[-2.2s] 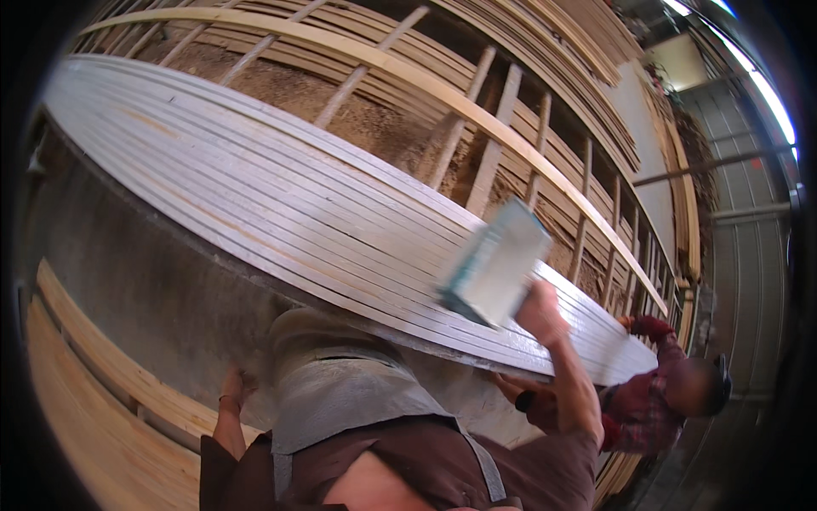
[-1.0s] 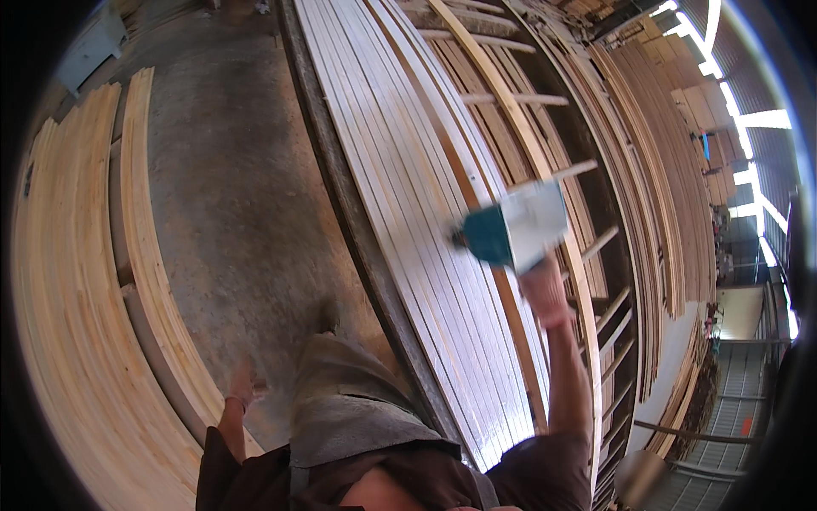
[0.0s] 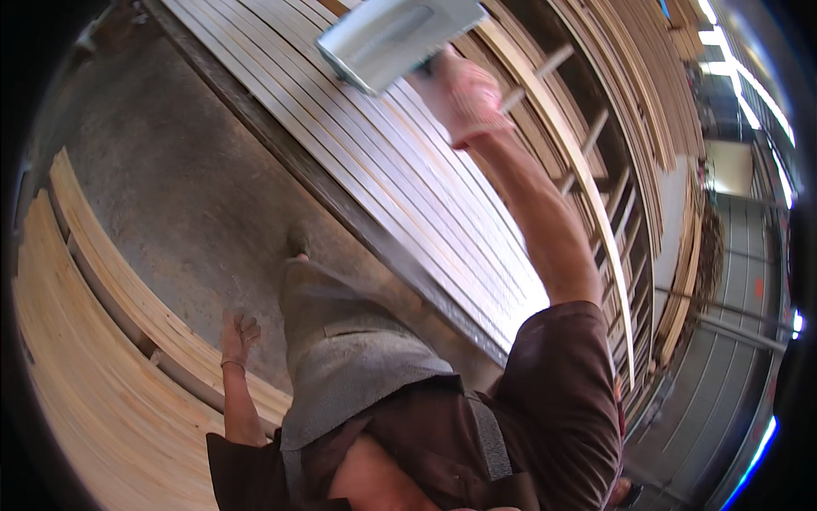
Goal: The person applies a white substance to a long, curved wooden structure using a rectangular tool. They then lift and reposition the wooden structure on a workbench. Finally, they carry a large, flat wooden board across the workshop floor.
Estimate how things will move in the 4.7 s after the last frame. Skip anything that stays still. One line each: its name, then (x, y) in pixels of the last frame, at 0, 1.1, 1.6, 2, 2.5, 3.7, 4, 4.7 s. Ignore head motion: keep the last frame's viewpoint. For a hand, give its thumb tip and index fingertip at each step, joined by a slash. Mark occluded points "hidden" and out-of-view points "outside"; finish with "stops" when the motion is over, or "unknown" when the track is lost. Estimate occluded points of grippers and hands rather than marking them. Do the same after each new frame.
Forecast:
teal glue applicator: (398, 36) (472, 206) (292, 30) outside hidden hidden hidden hidden
left hand: (232, 312)/(246, 321) (223, 319)/(235, 324) (146, 242)/(162, 250) (129, 231)/(144, 244) (92, 109)/(104, 120) (75, 119)/(84, 133) unknown
right hand: (425, 75)/(442, 72) (483, 238)/(482, 238) (342, 72)/(358, 68) (242, 10)/(260, 12) outside unknown

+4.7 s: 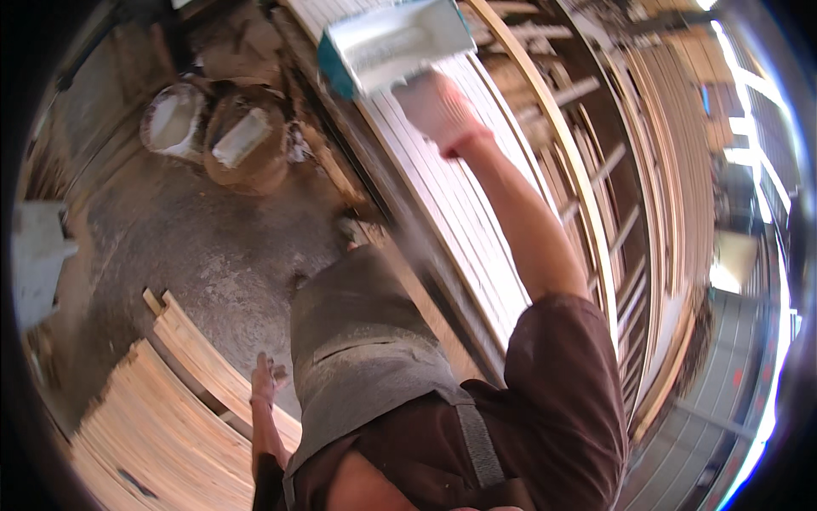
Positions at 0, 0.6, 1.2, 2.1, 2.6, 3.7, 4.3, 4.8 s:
teal glue applicator: (396, 45) (532, 334) (255, 111) (232, 130) (232, 130) (232, 130) (232, 130) (212, 134)
left hand: (261, 353)/(273, 358) (258, 345)/(252, 332) (200, 334)/(220, 343) (166, 298)/(186, 312) (243, 211)/(241, 227) (243, 242)/(249, 260) (180, 281)/(196, 294) (188, 271)/(195, 291)
right hand: (405, 96)/(412, 92) (539, 349)/(537, 341) (280, 136)/(277, 131) (260, 173)/(277, 166) (553, 224)/(541, 220) (572, 178)/(566, 174) (256, 158)/(268, 147) (233, 181)/(245, 162)

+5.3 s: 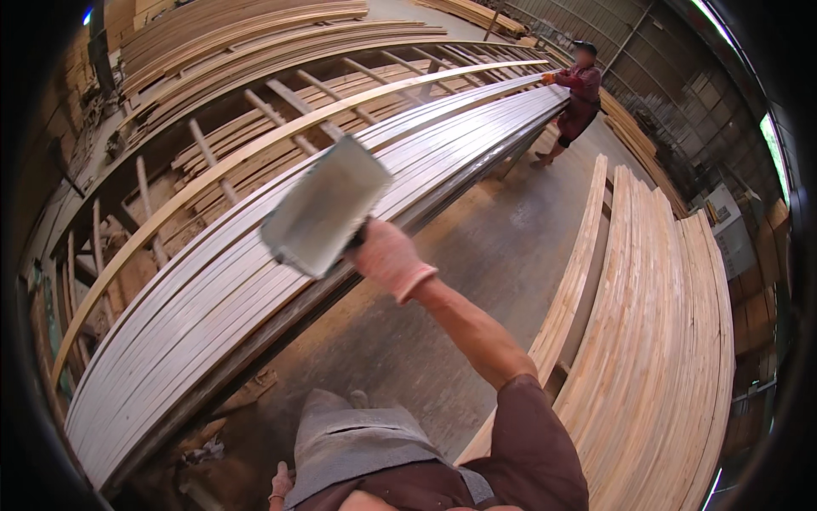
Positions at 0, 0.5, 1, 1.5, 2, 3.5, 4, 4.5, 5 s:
teal glue applicator: (327, 208) (514, 127) (535, 91) (506, 102) (462, 109) (237, 492) (198, 485) (209, 500) (151, 510)
left hand: (287, 459)/(297, 466) (355, 352)/(364, 361) (444, 318)/(453, 323) (494, 292)/(509, 294) (476, 314)/(477, 323) outside/(368, 504) (408, 498)/(419, 480) outside outside
right hand: (343, 248)/(353, 239) (513, 152)/(515, 151) (535, 106)/(540, 113) (516, 119)/(506, 116) (466, 131)/(461, 130) (262, 481)/(256, 471) (219, 474)/(218, 470) (235, 479)/(230, 474) (172, 460)/(170, 454)

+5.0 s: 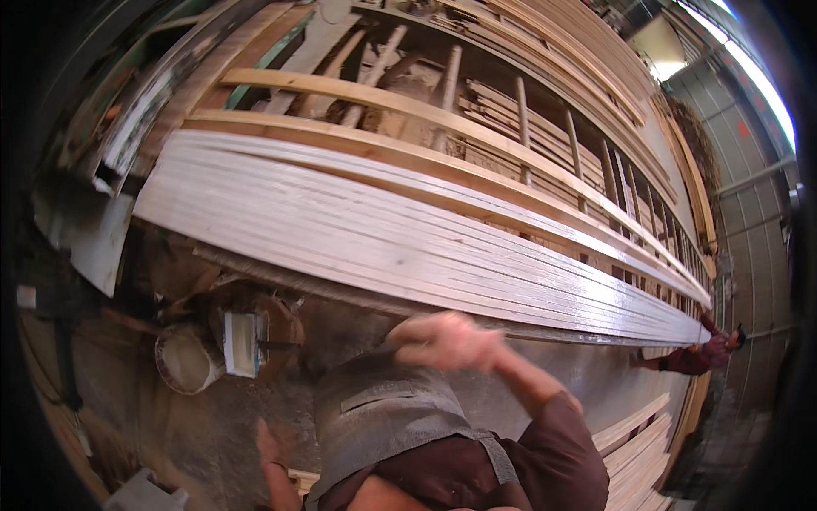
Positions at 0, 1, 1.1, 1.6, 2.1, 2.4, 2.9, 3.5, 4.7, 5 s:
bundle of glued wooden strips: (428, 181) (493, 151) (496, 151) (475, 83) (457, 88) (463, 103) (459, 86) (509, 83) stops
bundle of glued wooden strips: (408, 230) (408, 230) (408, 230) (408, 230) (408, 230) (408, 230) (408, 230) (429, 215) (490, 121) (480, 121)
left hand: (262, 423)/(277, 419) (422, 157)/(406, 148) (422, 157)/(408, 149) (445, 106)/(431, 101) (416, 99)/(401, 96) (407, 124)/(390, 121) (367, 142)/(363, 129) (418, 242)/(400, 179) (424, 126)/(429, 85) (424, 122)/(421, 84)
right hand: (406, 354)/(392, 337) (525, 185)/(529, 198) (523, 188)/(515, 205) (514, 116)/(506, 118) (517, 122)/(511, 124) (517, 146)/(508, 147) (523, 134)/(525, 136) (487, 237)/(491, 266) (529, 169)/(539, 177) (527, 165)/(521, 178)

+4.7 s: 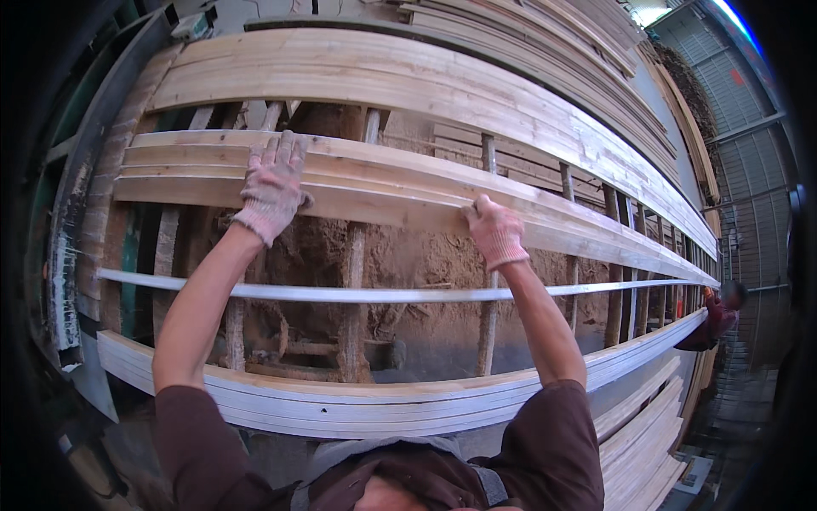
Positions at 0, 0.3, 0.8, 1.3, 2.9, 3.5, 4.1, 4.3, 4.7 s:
bundle of glued wooden strips: (383, 181) (378, 167) (384, 148) (382, 154) (348, 220) (362, 175) (416, 215) stops
bundle of glued wooden strips: (383, 409) (383, 409) (383, 409) (383, 409) (383, 409) (383, 409) (345, 378) (358, 320) (373, 319)
single glued wooden strip: (389, 295) (389, 295) (389, 295) (389, 295) (346, 259) (346, 213) hidden hidden hidden
left hand: (308, 195)/(298, 136) (311, 182)/(292, 133) (345, 211)/(334, 151) (348, 205)/(322, 151) (331, 271)/(332, 248) (413, 244)/(388, 246) (334, 429)/(348, 423) (338, 371)/(338, 366) (263, 338)/(293, 328)
right hand: (466, 209)/(482, 213) (460, 209)/(456, 221) (481, 174)/(467, 183) (460, 192)/(452, 198) (421, 288)/(427, 249) (467, 225)/(479, 220) (437, 374)/(446, 381) (483, 287)/(481, 287) (440, 382)/(449, 360)

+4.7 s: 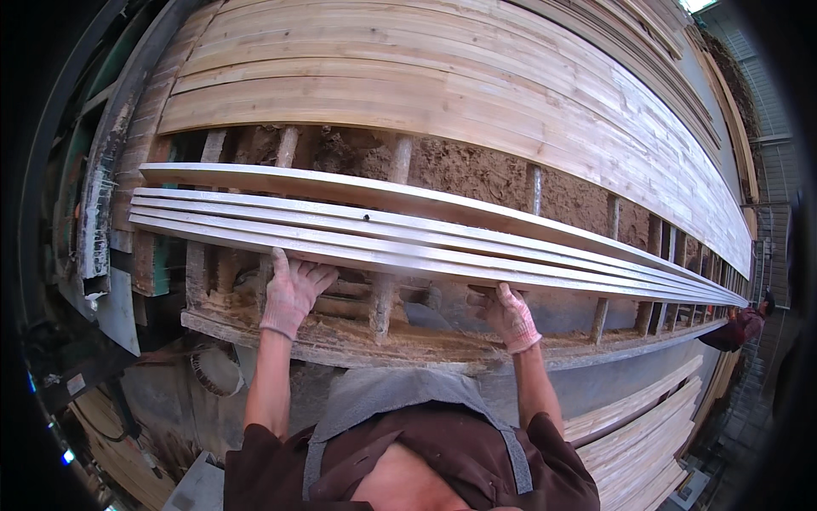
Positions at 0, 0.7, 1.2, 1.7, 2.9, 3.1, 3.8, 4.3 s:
bundle of glued wooden strips: (396, 240) (457, 187) (434, 223) (396, 242) (363, 147) stops
flat wooden spacer board: hidden hidden hidden (166, 111) (166, 111) (166, 111) (162, 143) (150, 149)
left hand: (280, 251)/(313, 247) (287, 181)/(310, 173) (291, 207)/(313, 200) (325, 249)/(340, 244) (286, 396)/(301, 386) (270, 415)/(286, 406) (351, 449)/(358, 445) (316, 456)/(322, 457)
right hand: (464, 304)/(474, 282) (465, 225)/(473, 204) (495, 249)/(485, 231) (503, 279)/(486, 264) (361, 322)/(358, 311) (234, 353)/(238, 337) (140, 277)/(130, 251) (136, 278)/(132, 257)

